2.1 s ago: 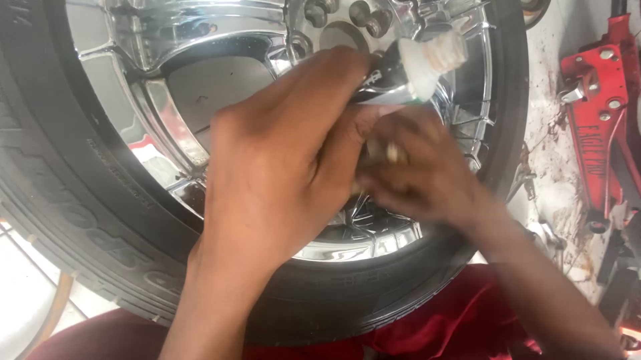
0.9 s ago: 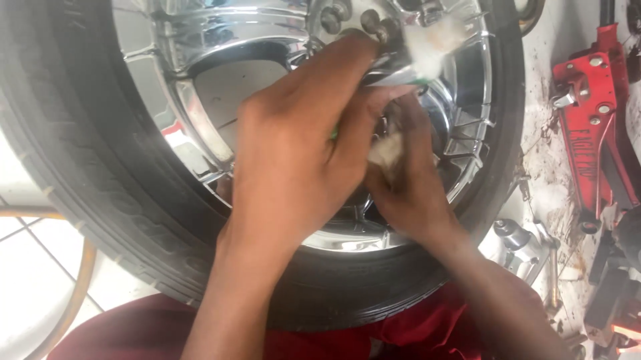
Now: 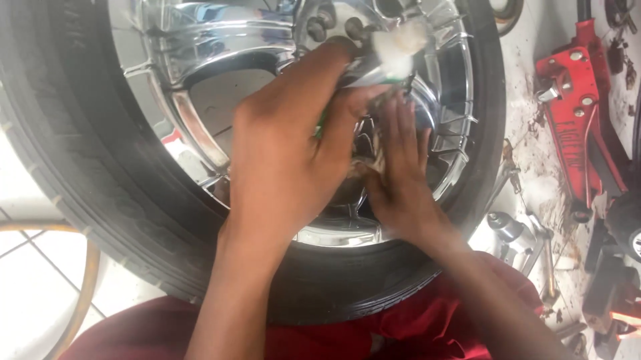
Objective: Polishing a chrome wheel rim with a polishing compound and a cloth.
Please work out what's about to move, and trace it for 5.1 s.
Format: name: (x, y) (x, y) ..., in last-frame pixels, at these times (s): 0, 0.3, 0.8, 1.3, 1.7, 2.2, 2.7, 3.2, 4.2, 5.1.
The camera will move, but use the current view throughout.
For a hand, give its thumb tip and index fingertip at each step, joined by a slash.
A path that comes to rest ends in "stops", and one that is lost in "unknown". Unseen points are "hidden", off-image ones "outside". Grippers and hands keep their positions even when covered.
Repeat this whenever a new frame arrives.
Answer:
green and black polish tube: (363, 76) (352, 75) (361, 82) (351, 81) (352, 81) (358, 80) (364, 62) (359, 64) (354, 61) (381, 93)
beige polishing cloth: (373, 160) (360, 130) (369, 151) (352, 130) (341, 122) (338, 121) (363, 112) (367, 128) (364, 129) (363, 119)
left hand: (362, 86)/(351, 51) (354, 85)/(345, 51) (364, 90)/(361, 55) (353, 91)/(348, 63) (360, 89)/(357, 63) (364, 89)/(350, 70) (365, 73)/(366, 49) (370, 74)/(367, 54) (377, 65)/(368, 54) (404, 105)/(394, 87)
right hand: (366, 165)/(390, 103) (363, 129)/(367, 85) (373, 169)/(389, 100) (354, 140)/(359, 100) (357, 130)/(343, 92) (350, 126)/(346, 98) (344, 148)/(408, 51) (346, 182)/(403, 94) (335, 187)/(395, 90) (336, 173)/(396, 83)

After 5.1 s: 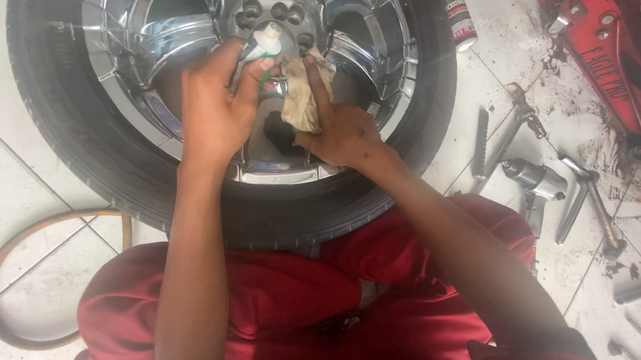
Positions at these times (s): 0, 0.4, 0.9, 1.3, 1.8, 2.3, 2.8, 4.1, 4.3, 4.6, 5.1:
green and black polish tube: (252, 56) (256, 58) (256, 63) (265, 64) (270, 61) (271, 63) (276, 62) (279, 91) (278, 95) (271, 91) (255, 73)
beige polishing cloth: (301, 94) (303, 92) (297, 94) (293, 90) (297, 84) (295, 83) (299, 77) (306, 100) (305, 92) (299, 92) (361, 76)
left hand: (270, 57)/(265, 50) (269, 59)/(264, 59) (266, 65)/(253, 61) (274, 68)/(262, 72) (278, 67)/(268, 65) (282, 69)/(266, 65) (284, 70)/(268, 64) (287, 49)/(278, 40) (282, 54)/(273, 47) (277, 53)/(264, 56) (257, 29)/(254, 20)
right hand: (299, 144)/(315, 58) (299, 158)/(318, 56) (298, 147)/(307, 55) (295, 122)/(303, 59) (296, 115)/(301, 55) (297, 114)/(302, 52) (297, 98)/(299, 59) (295, 132)/(301, 71) (299, 122)/(304, 64) (297, 132)/(302, 64) (377, 81)/(385, 58)

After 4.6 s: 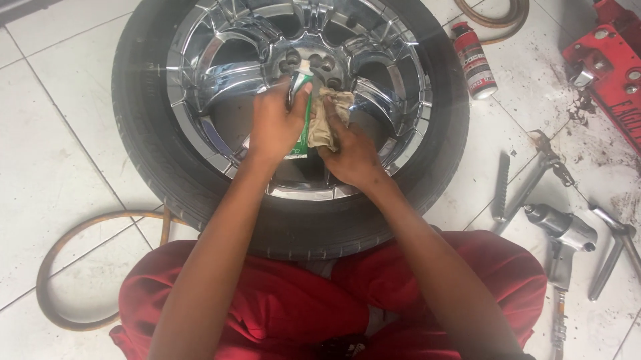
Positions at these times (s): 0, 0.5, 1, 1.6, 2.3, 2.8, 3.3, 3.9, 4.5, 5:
green and black polish tube: (301, 114) (290, 98) (295, 89) (293, 75) (303, 74) (301, 71) (295, 71) (296, 69) (278, 61) (267, 57)
beige polishing cloth: (324, 118) (377, 106) (422, 114) (343, 147) (341, 147) (325, 110) (316, 112) (311, 142) (322, 147) (336, 149)
left hand: (308, 85)/(298, 87) (294, 67)/(293, 61) (300, 67)/(295, 62) (303, 71)/(296, 66) (311, 74)/(301, 62) (308, 75)/(296, 66) (300, 74)/(288, 63) (301, 73)/(287, 73) (282, 63)/(276, 62) (278, 56)/(272, 57)
right hand: (321, 150)/(328, 96) (390, 110)/(398, 93) (416, 108)/(427, 97) (346, 154)/(341, 145) (350, 165)/(341, 150) (316, 140)/(323, 106) (304, 140)/(314, 104) (314, 162)/(304, 132) (321, 167)/(312, 145) (337, 164)/(327, 140)

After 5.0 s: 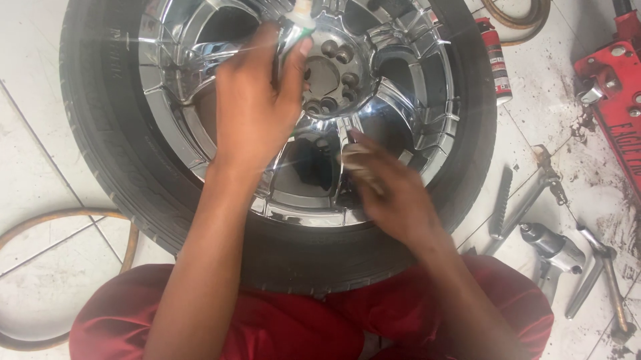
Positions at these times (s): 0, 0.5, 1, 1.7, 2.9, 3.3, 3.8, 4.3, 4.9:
green and black polish tube: (291, 42) (294, 119) (284, 239) (261, 242) (340, 125) (320, 127) (318, 119) (287, 119) (299, 104)
beige polishing cloth: (359, 165) (531, 164) (430, 75) (458, 135) (412, 140) (404, 151) (403, 156) (396, 169) (396, 164)
left hand: (308, 43)/(297, 41) (298, 86)/(294, 90) (256, 217)/(271, 208) (230, 215)/(230, 216) (345, 99)/(315, 130) (324, 108)/(316, 103) (325, 115)/(319, 111) (298, 112)/(287, 111) (310, 105)/(299, 95)
right hand: (357, 182)/(349, 153) (510, 147)/(522, 148) (428, 80)/(440, 57) (411, 102)/(414, 114) (395, 141)/(401, 121) (390, 145)/(394, 136) (388, 153)/(391, 140) (380, 170)/(389, 152) (380, 164)/(388, 143)

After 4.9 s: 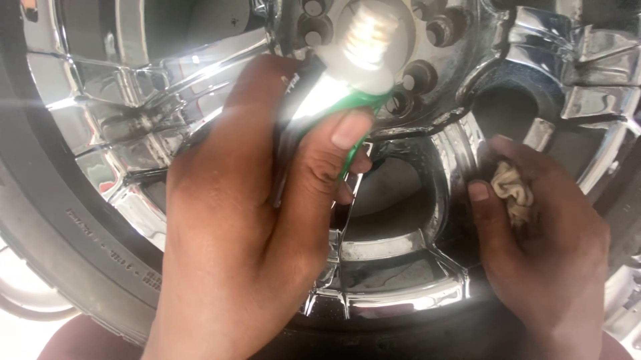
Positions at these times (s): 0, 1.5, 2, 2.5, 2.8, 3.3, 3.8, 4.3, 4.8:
green and black polish tube: (330, 105) (441, 233) (441, 233) (435, 233) (435, 236) (434, 230) (278, 82) (330, 46) (365, 41)
beige polishing cloth: (512, 192) outside outside outside outside (588, 357) (378, 308) (332, 310) (326, 302)
left hand: (360, 118)/(332, 74) (411, 249)/(438, 199) (413, 249)/(437, 197) (408, 250)/(429, 205) (411, 251)/(431, 205) (404, 245)/(433, 199) (286, 63)/(291, 50) (319, 67)/(291, 22) (349, 75)/outside
right hand: (478, 184)/(503, 144) (511, 319)/(627, 250) (502, 307)/(582, 251) (491, 300)/(571, 247) (493, 302)/(574, 252) (499, 305)/(556, 250) (333, 355)/(329, 247) (286, 335)/(288, 270) (274, 337)/(286, 276)

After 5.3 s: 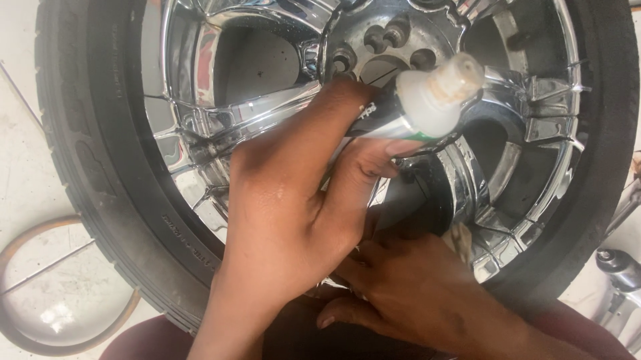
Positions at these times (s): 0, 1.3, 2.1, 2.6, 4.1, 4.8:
green and black polish tube: (401, 118) (430, 123) (435, 166) (422, 166) (460, 162) (445, 138)
beige polishing cloth: (458, 243) hidden (420, 294) hidden (413, 284) hidden
left hand: (380, 133)/(376, 90) (416, 157)/(397, 107) (403, 148)/(416, 115) (406, 149)/(413, 131) (395, 141)/(406, 128) (414, 153)/(419, 117)
right hand: (327, 316)/(336, 266) (367, 325)/(357, 287) (418, 324)/(388, 288) (459, 312)/(424, 275) (396, 306)/(373, 280) (426, 350)/(400, 304)

